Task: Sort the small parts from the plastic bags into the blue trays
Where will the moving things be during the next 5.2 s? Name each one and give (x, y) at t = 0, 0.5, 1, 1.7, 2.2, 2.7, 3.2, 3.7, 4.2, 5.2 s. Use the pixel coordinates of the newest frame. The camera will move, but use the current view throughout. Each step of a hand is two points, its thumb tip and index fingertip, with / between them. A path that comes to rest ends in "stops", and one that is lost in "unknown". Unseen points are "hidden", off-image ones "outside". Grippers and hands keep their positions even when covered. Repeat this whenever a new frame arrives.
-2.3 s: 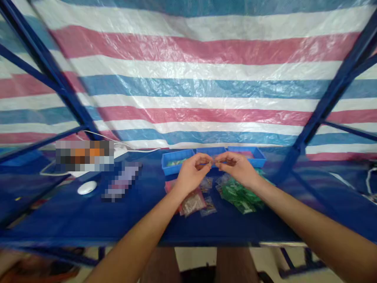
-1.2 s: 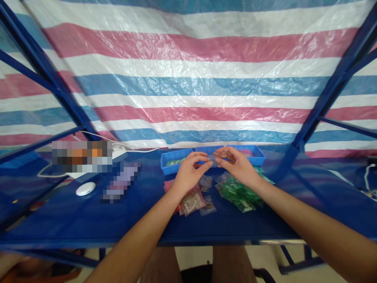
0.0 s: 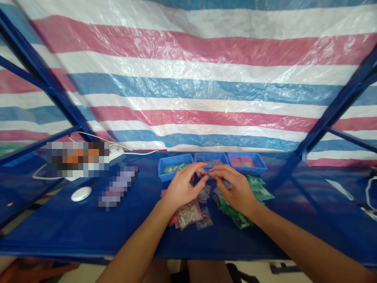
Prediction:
pink zip bag of metal parts: (189, 215) (189, 215) (189, 215) (187, 213) (205, 195) (204, 180) (207, 176) stops
left hand: (205, 177)/(207, 166) (199, 172)/(201, 171) (199, 172)/(200, 170) (198, 172)/(198, 170) (197, 173)/(200, 168) (207, 185)/(208, 162) (204, 175)/(204, 171) (207, 179)/(205, 165) (207, 180)/(205, 165) (207, 179)/(209, 177)
right hand: (216, 178)/(206, 175) (219, 171)/(214, 161) (218, 175)/(212, 167) (195, 226)/(183, 217) (210, 185)/(202, 181) (218, 180)/(209, 180) (220, 172)/(215, 163) (211, 182)/(211, 173) (212, 178)/(213, 175) (214, 179)/(210, 173)

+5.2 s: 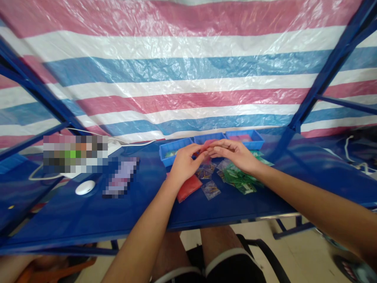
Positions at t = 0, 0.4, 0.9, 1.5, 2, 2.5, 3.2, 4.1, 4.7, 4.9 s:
pink zip bag of metal parts: (208, 149) (208, 154) (215, 151) (204, 151) (209, 156) (209, 151) (209, 157) (227, 135) (245, 131) (241, 132)
left hand: (209, 154)/(211, 152) (210, 154)/(209, 148) (212, 154)/(211, 153) (210, 154)/(209, 148) (208, 151)/(208, 148) (215, 158)/(213, 150) (210, 153)/(207, 143) (213, 155)/(212, 148) (210, 153)/(210, 151) (209, 153)/(210, 152)
right hand: (216, 150)/(211, 148) (215, 152)/(216, 145) (217, 148)/(222, 145) (216, 152)/(212, 148) (214, 154)/(215, 153) (214, 153)/(212, 151) (215, 154)/(215, 153) (235, 123)/(227, 130) (251, 127)/(248, 131) (248, 131)/(244, 131)

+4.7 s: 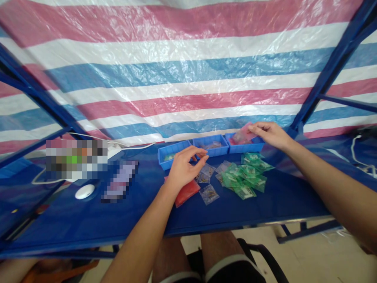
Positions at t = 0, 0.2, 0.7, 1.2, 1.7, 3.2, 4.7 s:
pink zip bag of metal parts: (243, 134) (239, 135) (241, 142) stops
small green bag of parts: hidden hidden hidden hidden (223, 171) (212, 154) (211, 159)
right hand: (250, 129)/(248, 134) (247, 134)/(244, 134) (249, 135)/(247, 132) (232, 189)/(219, 166) (219, 169)/(217, 163) (213, 161)/(214, 156) (215, 163)/(215, 157)

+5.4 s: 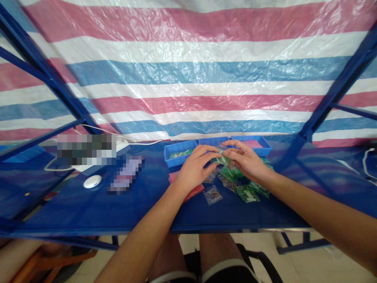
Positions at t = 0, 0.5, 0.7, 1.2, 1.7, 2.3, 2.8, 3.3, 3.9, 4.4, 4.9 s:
small green bag of parts: (221, 158) (217, 151) (218, 153) (210, 151) (186, 145) (187, 152) (185, 152) stops
small green bag of parts: hidden hidden hidden (229, 172) (229, 172) (229, 172) (228, 170) (225, 164) (218, 156) (218, 155) (222, 152)
left hand: (219, 165)/(224, 158) (217, 159)/(215, 145) (223, 168)/(223, 154) (208, 154)/(205, 140) (186, 145)/(183, 137) (192, 149)/(189, 153) (197, 149)/(198, 152) (219, 168)/(218, 168) (217, 164)/(215, 167) (217, 162)/(215, 164) (217, 162)/(220, 151)
right hand: (225, 153)/(223, 146) (222, 158)/(226, 163) (223, 156)/(231, 163) (226, 149)/(226, 158) (227, 149)/(227, 157) (221, 183)/(214, 174) (222, 170)/(218, 169) (223, 157)/(224, 153) (221, 163)/(221, 155) (221, 162)/(222, 155) (223, 156)/(225, 149)

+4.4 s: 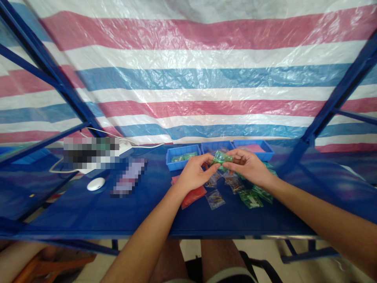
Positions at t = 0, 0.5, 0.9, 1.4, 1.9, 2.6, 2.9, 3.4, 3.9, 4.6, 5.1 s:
small green bag of parts: (221, 159) (225, 156) (226, 155) (227, 155) (211, 155) (208, 151) (219, 159) (211, 150) (191, 147) (194, 155) (191, 155)
small clear bag of brown parts: hidden hidden hidden hidden hidden hidden (228, 175) (228, 175) (228, 175) (223, 176) (220, 176)
left hand: (220, 165)/(218, 168) (221, 165)/(223, 155) (220, 166)/(223, 160) (226, 172)/(227, 157) (212, 158)/(210, 148) (211, 155)/(205, 145) (222, 166)/(218, 154) (209, 154)/(201, 146) (188, 149)/(188, 140) (199, 153)/(202, 153) (216, 165)/(220, 165)
right hand: (224, 166)/(225, 158) (227, 160)/(228, 153) (226, 159)/(228, 154) (226, 162)/(226, 154) (232, 151)/(229, 152) (229, 155)/(227, 154) (223, 168)/(225, 164) (226, 160)/(226, 158) (228, 158)/(227, 158) (222, 185)/(212, 180) (223, 179)/(218, 181)

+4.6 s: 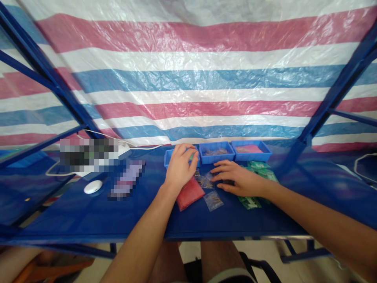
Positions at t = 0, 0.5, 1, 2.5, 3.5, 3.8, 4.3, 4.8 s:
small clear bag of brown parts: (221, 177) (218, 178) (218, 166) (219, 162) (218, 161) (222, 157) (220, 162) (217, 160)
left hand: (197, 154)/(200, 155) (213, 166)/(218, 166) (218, 169)/(220, 167) (217, 170)/(219, 158) (219, 166)/(218, 163) (219, 165)/(218, 162) (223, 167)/(218, 167) (215, 168)/(218, 167)
right hand: (220, 186)/(210, 182) (221, 180)/(215, 182) (222, 167)/(221, 164) (221, 170)/(223, 162) (220, 166)/(221, 162) (223, 160)/(226, 158) (225, 160)/(219, 163) (224, 163)/(220, 165)

